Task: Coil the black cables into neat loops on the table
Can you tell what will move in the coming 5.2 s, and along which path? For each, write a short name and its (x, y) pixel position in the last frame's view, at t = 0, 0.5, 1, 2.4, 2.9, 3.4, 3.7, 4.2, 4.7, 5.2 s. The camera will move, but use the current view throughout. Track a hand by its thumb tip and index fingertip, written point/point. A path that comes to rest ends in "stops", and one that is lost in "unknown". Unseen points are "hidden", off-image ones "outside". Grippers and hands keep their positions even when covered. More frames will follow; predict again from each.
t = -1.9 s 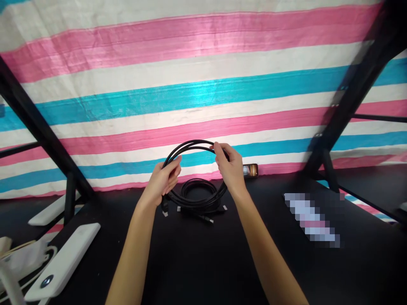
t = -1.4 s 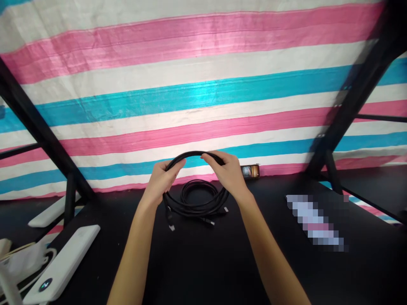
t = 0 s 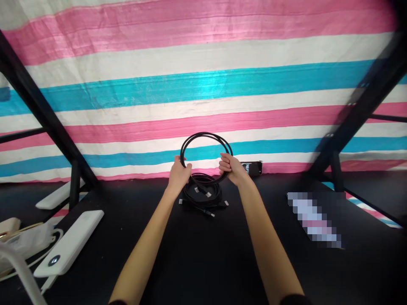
black HDMI cable: (206, 158) (203, 180) (202, 166) (203, 190) stops
left hand: (189, 166)/(186, 159) (187, 177)/(188, 176) (191, 168)/(187, 168) (186, 181)/(176, 183) (204, 186)/(197, 196) (192, 184)/(182, 203) (177, 183)/(176, 191) (179, 198)/(176, 194) stops
right hand: (220, 154)/(228, 162) (215, 175)/(215, 177) (216, 153)/(211, 155) (218, 190)/(221, 196) (220, 188)/(223, 195) (235, 181)/(236, 196) (224, 178)/(227, 184) (223, 197)/(223, 191) stops

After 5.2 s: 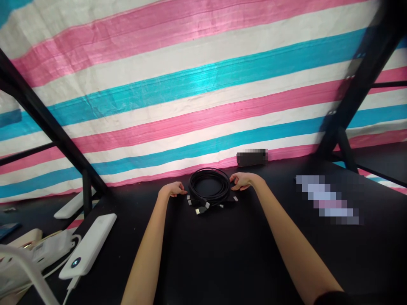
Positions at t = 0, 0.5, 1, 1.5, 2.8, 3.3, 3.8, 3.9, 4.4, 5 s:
black HDMI cable: (209, 185) (209, 185) (209, 185) (209, 185) (209, 185) (210, 185) (210, 187) (203, 188) (153, 192) (143, 197)
bundle of coiled black cables: (210, 191) (210, 191) (210, 191) (210, 191) (210, 191) (211, 190) (210, 192) (204, 193) (153, 197) (143, 202)
left hand: (187, 192)/(183, 192) (187, 192)/(183, 192) (187, 192)/(183, 193) (188, 193)/(184, 194) (188, 193)/(185, 194) (198, 178)/(192, 172) (194, 188)/(190, 178) (187, 188)/(184, 179) (138, 186)/(131, 181) (166, 188)/(161, 180)
right hand: (230, 192)/(229, 183) (231, 191)/(229, 183) (231, 191)/(229, 183) (231, 191)/(230, 184) (227, 177)/(233, 183) (222, 183)/(231, 188) (217, 186)/(223, 188) (210, 186)/(216, 187) (212, 187)/(215, 186) (210, 190)/(214, 185)

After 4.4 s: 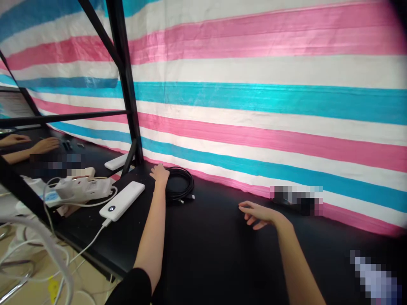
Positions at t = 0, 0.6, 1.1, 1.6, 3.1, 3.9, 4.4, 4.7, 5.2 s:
black HDMI cable: (178, 182) (168, 182) (159, 179) (162, 182) (165, 159) (225, 180) (267, 201) (275, 199) (249, 209)
bundle of coiled black cables: (178, 187) (169, 187) (159, 185) (162, 188) (188, 191) stops
left hand: (169, 171)/(164, 164) (190, 184)/(188, 174) (182, 175)/(177, 173) (187, 182)/(181, 179) (165, 150)/(167, 153) (239, 154)/(237, 160) (266, 180)/(261, 205) (245, 167)/(242, 161) (244, 172)/(241, 174)
right hand: (237, 207)/(239, 207) (233, 208)/(237, 206) (232, 210)/(237, 206) (232, 210)/(237, 206) (235, 209)/(238, 208) (251, 169)/(229, 167) (258, 170)/(245, 174) (274, 170)/(254, 170) (261, 180)/(243, 187)

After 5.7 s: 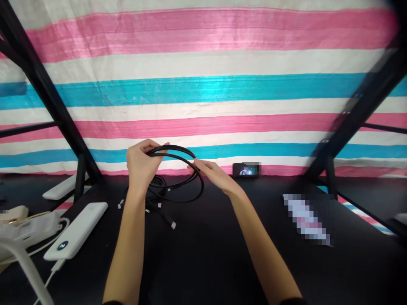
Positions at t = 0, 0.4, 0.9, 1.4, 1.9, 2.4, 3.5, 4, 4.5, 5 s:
black HDMI cable: (176, 175) (186, 187) (185, 176) (195, 176) (183, 178) (194, 158) (177, 164) (182, 157) (197, 158) (233, 155)
left hand: (169, 146)/(163, 151) (172, 171)/(175, 171) (159, 159)/(161, 153) (151, 192)/(155, 188) (170, 144)/(169, 153) (100, 130)/(108, 143) (46, 132)/(75, 145) (41, 139)/(72, 150) (64, 133)/(91, 150) (169, 159)/(161, 158)
right hand: (194, 160)/(188, 170) (196, 165)/(197, 170) (210, 150)/(205, 154) (218, 147)/(212, 152) (192, 173)/(182, 163) (233, 146)/(231, 149) (226, 150)/(226, 148) (254, 145)/(259, 143) unknown

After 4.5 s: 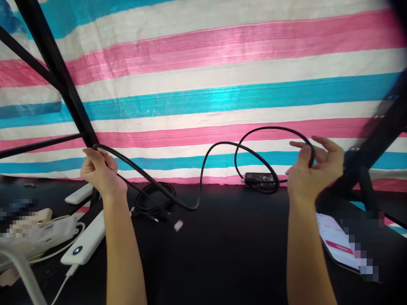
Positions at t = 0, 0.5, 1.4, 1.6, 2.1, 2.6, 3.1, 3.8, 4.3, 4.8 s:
black HDMI cable: (207, 168) (245, 166) (193, 180) (201, 175) (211, 180) (205, 172) (205, 173) (220, 189) (221, 194) (217, 182)
left hand: (87, 146)/(108, 160) (179, 170)/(171, 168) (151, 149)/(146, 165) (164, 156)/(158, 167) (184, 187)/(186, 181) (174, 162)/(171, 167) (177, 149)/(175, 155) (205, 178)/(202, 172) (204, 171)/(206, 169) (199, 159)/(195, 153)

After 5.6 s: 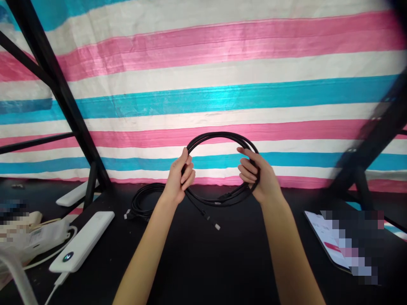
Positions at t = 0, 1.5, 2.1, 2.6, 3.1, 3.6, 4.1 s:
black HDMI cable: (221, 169) (225, 147) (217, 177) (223, 167) (215, 158) (207, 173) (211, 186)
left hand: (185, 147)/(188, 166) (204, 159)/(205, 161) (190, 166)/(199, 160) (195, 156)/(186, 142) (192, 151)/(186, 162) (194, 156)/(181, 173) (205, 166)/(192, 179)
right hand: (244, 149)/(237, 152) (235, 153)/(243, 167) (222, 164)/(227, 156) (243, 150)/(249, 173) (234, 152)/(240, 172) (215, 161)/(222, 154) (218, 159)/(218, 169)

